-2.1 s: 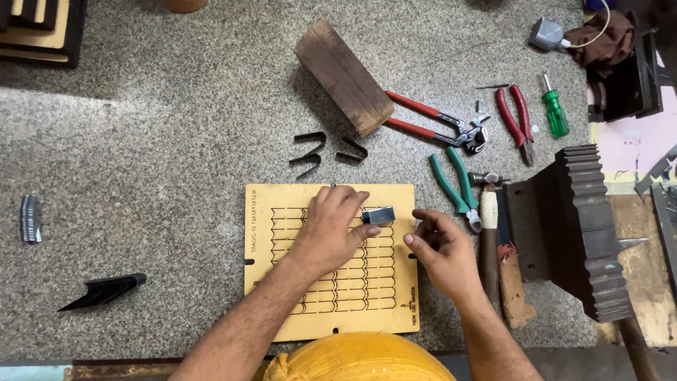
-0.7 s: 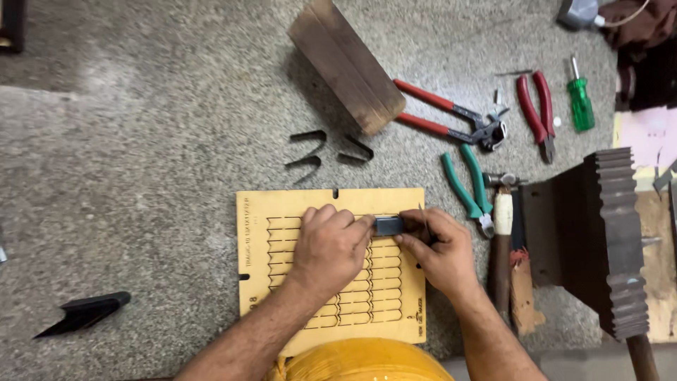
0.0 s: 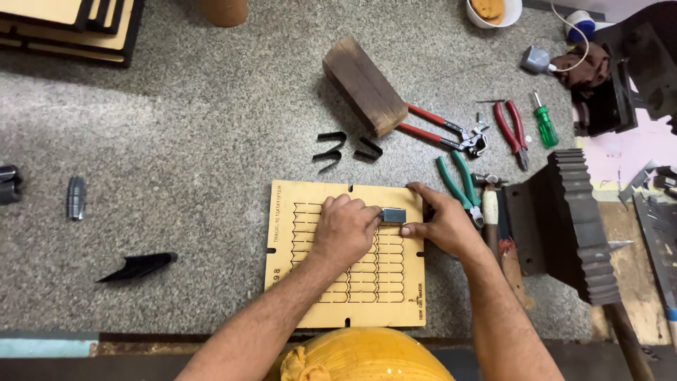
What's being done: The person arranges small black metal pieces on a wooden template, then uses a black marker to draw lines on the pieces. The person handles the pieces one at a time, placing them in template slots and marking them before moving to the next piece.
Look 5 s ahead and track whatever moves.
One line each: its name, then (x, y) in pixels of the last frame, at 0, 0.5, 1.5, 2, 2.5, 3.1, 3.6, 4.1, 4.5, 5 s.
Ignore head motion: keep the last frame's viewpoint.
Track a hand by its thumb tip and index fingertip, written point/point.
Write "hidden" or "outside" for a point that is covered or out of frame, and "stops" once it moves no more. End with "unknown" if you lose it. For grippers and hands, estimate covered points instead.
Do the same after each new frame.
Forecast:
bent black metal strip: (394, 216) (390, 226) (390, 232) (392, 241) (402, 251) (404, 251) (401, 245) (401, 240) (403, 238) (405, 243)
thin file with orange handle: hidden hidden (422, 250) (435, 285) hidden hidden hidden (432, 314) (448, 299) (450, 304)
left hand: (377, 222)/(377, 214) (376, 232)/(375, 225) (374, 235)/(377, 225) (372, 246)/(374, 224) (378, 251)/(381, 239) (379, 254)/(383, 241) (382, 250)/(382, 244) (380, 247)/(383, 238) (385, 244)/(384, 239) (385, 247)/(385, 244)
right hand: (401, 234)/(409, 184) (401, 258)/(407, 195) (403, 242)/(406, 222) (406, 253)/(409, 235) (416, 262)/(419, 242) (418, 257)/(422, 241) (422, 260)/(429, 239) (438, 292)/(430, 276) (425, 280)/(415, 257) (424, 284)/(418, 262)

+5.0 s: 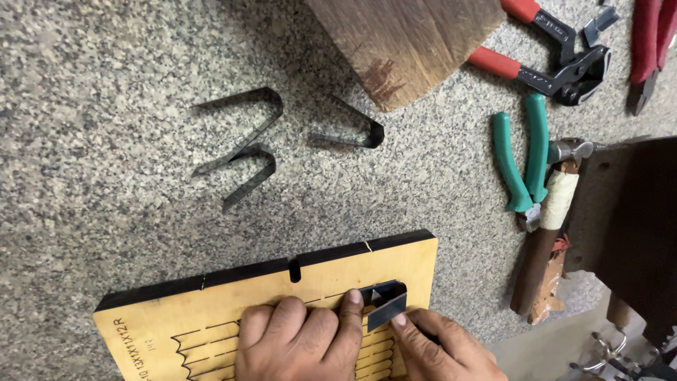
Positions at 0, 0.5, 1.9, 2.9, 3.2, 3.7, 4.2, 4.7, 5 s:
black permanent marker: hidden hidden hidden hidden hidden outside outside (475, 365) outside
black marker cap: hidden hidden hidden hidden hidden hidden outside (405, 370) outside
thin file with orange handle: (425, 333) (426, 334) (425, 302) (487, 231) stops
left hand: (351, 313)/(350, 300) (351, 313)/(350, 298) (346, 316)/(351, 285) (283, 217)/(280, 200) (292, 214)/(285, 194) (331, 304)/(324, 278) outside outside outside
right hand: (400, 327)/(398, 310) (400, 323)/(400, 308) (388, 310)/(400, 283) outside (669, 99)/(675, 95) outside outside (442, 345)/(443, 327) outside

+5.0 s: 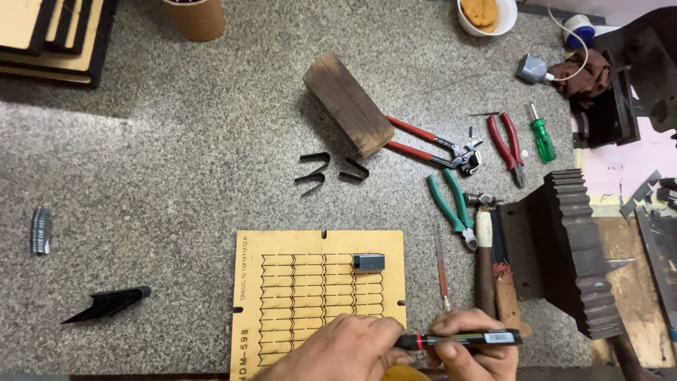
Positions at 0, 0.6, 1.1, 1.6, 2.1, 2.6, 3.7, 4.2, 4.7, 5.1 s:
bent black metal strip: (369, 262) (369, 262) (375, 266) (379, 274) (380, 275) (381, 276) (380, 271) stops
black permanent marker: (461, 340) (453, 275) (428, 277) (440, 284) (441, 283) (441, 281) (464, 261) (426, 249) (409, 241) (411, 239)
black marker cap: (403, 342) (317, 273) hidden hidden hidden hidden hidden hidden hidden hidden
left hand: (384, 355)/(377, 351) (349, 288)/(340, 274) (353, 280)/(359, 263) (358, 281)/(359, 278) (357, 288)/(364, 276) (355, 292)/(364, 278) (357, 292)/(363, 280) (359, 285)/(358, 286) (359, 288)/(363, 279) (358, 291)/(364, 278)
right hand: (449, 344)/(445, 334) (438, 279)/(435, 265) (389, 292)/(407, 270) (398, 304)/(418, 277) (400, 307)/(420, 276) (402, 308)/(420, 276) (414, 292)/(429, 270) (408, 258)/(410, 260) (388, 251)/(393, 251) (389, 248)/(393, 249)

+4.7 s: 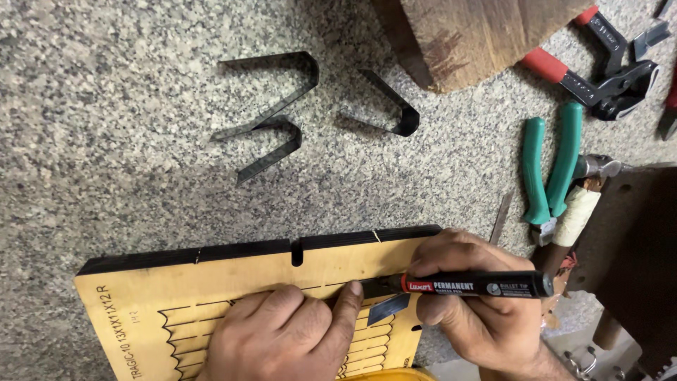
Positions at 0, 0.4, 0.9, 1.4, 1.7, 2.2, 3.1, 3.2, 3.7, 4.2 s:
bent black metal strip: (387, 303) (389, 300) (391, 300) (389, 300) (385, 295) (382, 297) (373, 297) (373, 290) (383, 289) (380, 282)
black permanent marker: (468, 284) (473, 283) (476, 287) (526, 298) (449, 302) (470, 328) (435, 302) (435, 297) (454, 289) (462, 279)
left hand: (343, 307)/(353, 292) (342, 314)/(355, 293) (343, 313)/(356, 292) (343, 316)/(351, 297) (341, 310)/(357, 287) (360, 335)/(342, 289) (343, 308)/(346, 284) (343, 298)/(344, 275) (353, 284)/(352, 271) (351, 281)/(354, 267)
right hand: (423, 312)/(421, 269) (426, 304)/(423, 265) (427, 309)/(426, 270) (497, 305)/(502, 287) (401, 306)/(429, 293) (412, 325)/(449, 318) (385, 310)/(415, 304) (388, 306)/(414, 301) (405, 296)/(425, 289) (403, 284)/(440, 278)

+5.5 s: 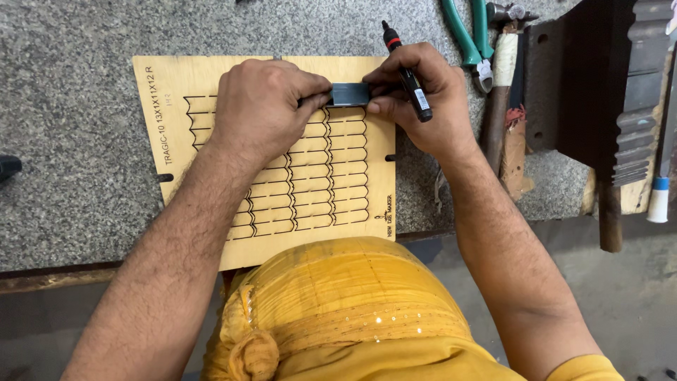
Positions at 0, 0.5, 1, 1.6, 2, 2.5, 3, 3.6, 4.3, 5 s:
bent black metal strip: (349, 95) (349, 95) (349, 96) (347, 99) (348, 98) (349, 98) (349, 98) (342, 94) (344, 92) outside
black permanent marker: (407, 72) (407, 71) (406, 72) (471, 89) (389, 155) (384, 148) (387, 148) (434, 139) (407, 73) (439, 111)
left hand: (327, 96)/(327, 89) (329, 97)/(328, 90) (329, 96)/(328, 91) (327, 98)/(324, 93) (327, 97)/(326, 94) (327, 95)/(324, 93) (326, 95)/(325, 94) (321, 104)/(322, 101) (328, 117)/(321, 100) (177, 13)/(164, 2)
right hand: (368, 102)/(386, 71) (367, 103)/(386, 72) (368, 104)/(386, 73) (455, 99)/(456, 75) (373, 152)/(378, 130) (368, 141)/(373, 122) (371, 142)/(374, 123) (425, 149)/(429, 116) (366, 104)/(380, 60) (402, 120)/(416, 95)

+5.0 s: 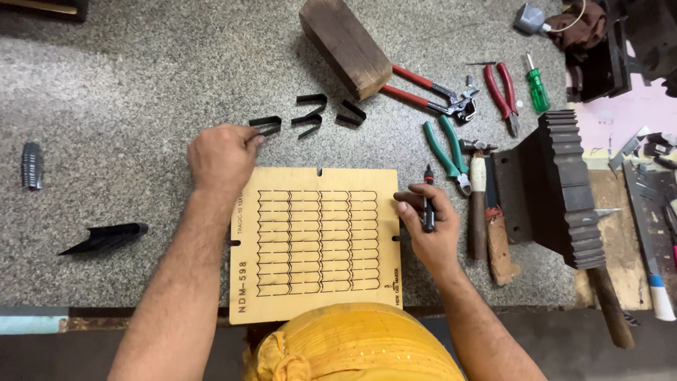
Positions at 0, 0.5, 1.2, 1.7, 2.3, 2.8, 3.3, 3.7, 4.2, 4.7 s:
bent black metal strip: (308, 125) (313, 120) (360, 186) (360, 188) (361, 187) (366, 184) (367, 208) (370, 211) stops
black permanent marker: (428, 199) (435, 197) (409, 187) (403, 182) (403, 184) (411, 188) (418, 195) stops
left hand: (263, 139)/(256, 133) (309, 141)/(290, 128) (352, 209)/(346, 187) (356, 210)/(345, 188) (364, 215)/(344, 191) (346, 203)/(348, 194) (342, 217)/(348, 205) stops
right hand: (402, 205)/(412, 189) (410, 205)/(419, 188) (378, 209)/(389, 180) (375, 203)/(384, 181) (375, 205)/(384, 183) (382, 206)/(391, 183) (385, 218)/(401, 190) (389, 222)/(403, 193) stops

